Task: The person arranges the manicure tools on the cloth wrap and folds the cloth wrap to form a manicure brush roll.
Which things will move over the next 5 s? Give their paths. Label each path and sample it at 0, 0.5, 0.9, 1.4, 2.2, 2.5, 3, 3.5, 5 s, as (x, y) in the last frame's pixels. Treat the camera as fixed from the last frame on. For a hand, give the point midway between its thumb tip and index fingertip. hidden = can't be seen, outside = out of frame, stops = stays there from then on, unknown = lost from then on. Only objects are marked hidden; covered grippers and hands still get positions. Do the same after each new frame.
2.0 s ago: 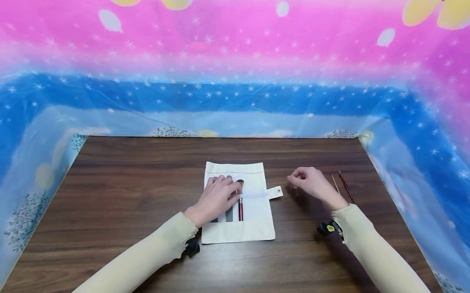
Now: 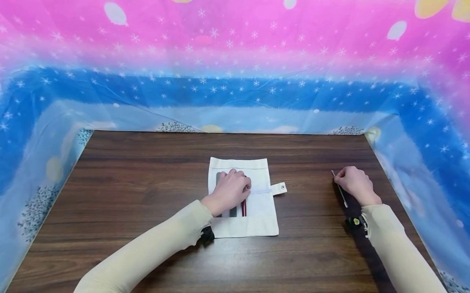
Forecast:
silver metal cuticle pusher: (339, 188) (332, 184) (320, 178) (302, 171) (270, 165) (261, 166) (254, 169) (253, 173) (253, 197)
right hand: (330, 179) (321, 173) (310, 167) (293, 159) (263, 153) (255, 154) (249, 156) (247, 160) (247, 175)

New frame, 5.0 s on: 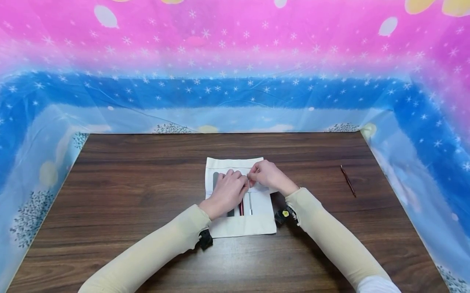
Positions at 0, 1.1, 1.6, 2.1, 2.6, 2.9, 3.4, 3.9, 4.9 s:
slim red-handled manicure tool: (348, 181) (348, 181) (348, 181) (348, 181) (347, 176) (346, 174) (345, 170) (344, 177) (348, 180)
right hand: (244, 175) (247, 175) (266, 170) (296, 167) (323, 165) (332, 167) (337, 168) (336, 170) (336, 179)

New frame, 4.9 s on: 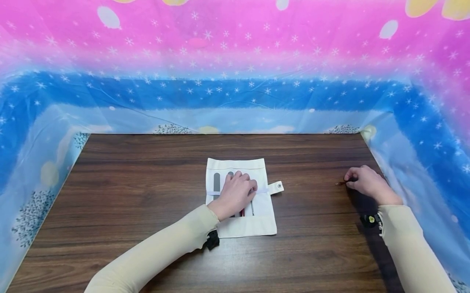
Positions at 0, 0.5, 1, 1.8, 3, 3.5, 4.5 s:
slim red-handled manicure tool: (348, 181) (342, 180) (335, 177) (314, 168) (270, 164) (258, 172) (258, 179)
right hand: (337, 181) (334, 179) (325, 175) (302, 163) (262, 154) (252, 161) (251, 166)

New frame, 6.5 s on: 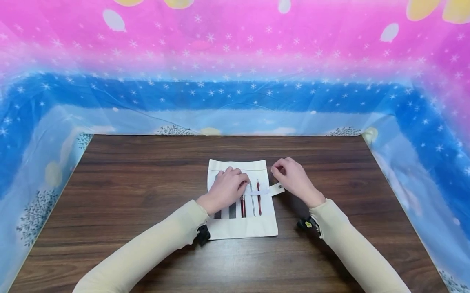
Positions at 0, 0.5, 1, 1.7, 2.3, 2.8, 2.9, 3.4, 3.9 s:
left hand: (243, 182) (231, 169) (233, 166) (226, 167) (217, 174) (211, 184) (211, 187) (210, 193) (215, 207)
right hand: (266, 168) (256, 186) (235, 233) (241, 233) (262, 223) (271, 208) (272, 205) (273, 194) (268, 208)

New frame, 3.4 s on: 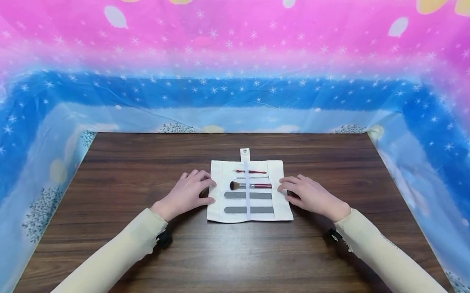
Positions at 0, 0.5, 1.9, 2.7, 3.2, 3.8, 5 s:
left hand: (212, 192) (218, 206) (217, 187) (219, 195) (216, 192) (215, 191) (215, 174)
right hand: (276, 193) (271, 207) (271, 186) (272, 194) (273, 189) (276, 191) (273, 175)

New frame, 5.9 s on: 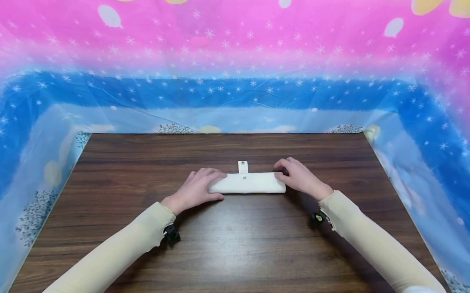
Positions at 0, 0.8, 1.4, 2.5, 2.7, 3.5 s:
right hand: (268, 170) (241, 162) (241, 168) (242, 178) (241, 178) (241, 182)

